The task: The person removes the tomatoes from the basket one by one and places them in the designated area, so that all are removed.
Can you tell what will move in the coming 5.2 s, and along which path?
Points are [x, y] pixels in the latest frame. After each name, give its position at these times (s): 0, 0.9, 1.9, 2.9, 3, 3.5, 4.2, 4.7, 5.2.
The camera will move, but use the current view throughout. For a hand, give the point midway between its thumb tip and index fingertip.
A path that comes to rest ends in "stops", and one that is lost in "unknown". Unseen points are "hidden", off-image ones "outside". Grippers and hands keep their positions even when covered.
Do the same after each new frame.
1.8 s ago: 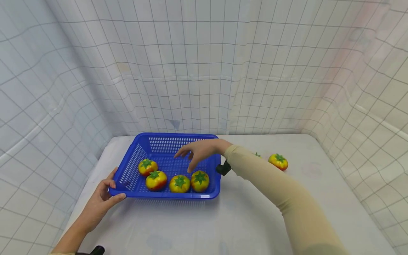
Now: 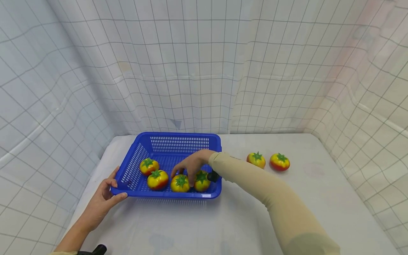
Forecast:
yellow-red tomato with green stem: [180, 183] [180, 184] [177, 175] [191, 154] [194, 152] [207, 146] [226, 142] [244, 142] [266, 144]
right hand: [175, 182] [174, 184] [172, 175] [185, 152] [188, 151] [201, 144] [221, 140] [238, 140] [261, 143]

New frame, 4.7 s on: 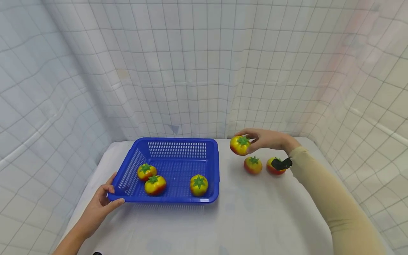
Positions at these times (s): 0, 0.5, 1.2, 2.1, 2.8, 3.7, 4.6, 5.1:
yellow-red tomato with green stem: [240, 145] [262, 147] [285, 150] [298, 161] [298, 165] stops
right hand: [235, 144] [257, 146] [280, 149] [293, 159] [293, 163] [299, 161] [283, 146] [249, 143]

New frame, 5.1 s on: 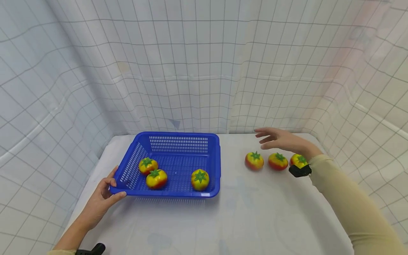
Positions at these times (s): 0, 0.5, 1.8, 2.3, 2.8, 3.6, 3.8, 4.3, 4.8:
right hand: [251, 139] [222, 138] [161, 160] [157, 164] [155, 172] [153, 175] [153, 176] [155, 176] [152, 180]

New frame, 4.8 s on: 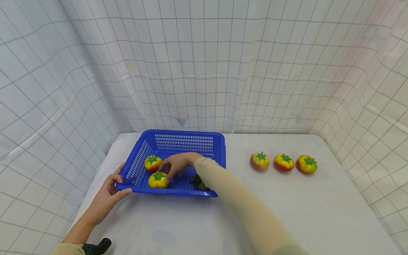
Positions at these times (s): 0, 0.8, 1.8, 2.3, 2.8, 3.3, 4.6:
yellow-red tomato with green stem: [159, 181] [162, 181] [163, 182] [163, 181] [167, 178] [173, 166] [230, 148]
right hand: [157, 177] [157, 179] [157, 181] [158, 181] [161, 177] [167, 165] [225, 147]

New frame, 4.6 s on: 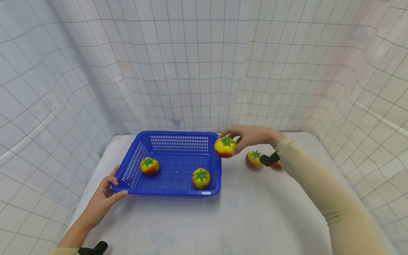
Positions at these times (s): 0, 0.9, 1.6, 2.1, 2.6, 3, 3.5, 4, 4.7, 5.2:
yellow-red tomato with green stem: [225, 147] [251, 158] [258, 171] [258, 180] [259, 183] stops
right hand: [220, 146] [246, 157] [254, 171] [254, 179] [254, 182] [254, 182] [254, 182] [255, 181] [262, 174] [248, 160]

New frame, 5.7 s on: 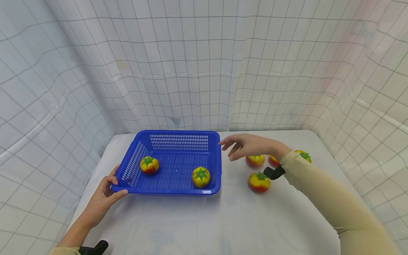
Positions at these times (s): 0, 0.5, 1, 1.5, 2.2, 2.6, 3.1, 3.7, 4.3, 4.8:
right hand: [218, 152] [192, 152] [171, 155] [157, 158] [149, 159] [146, 160] [144, 163] [143, 164] [143, 164] [148, 159]

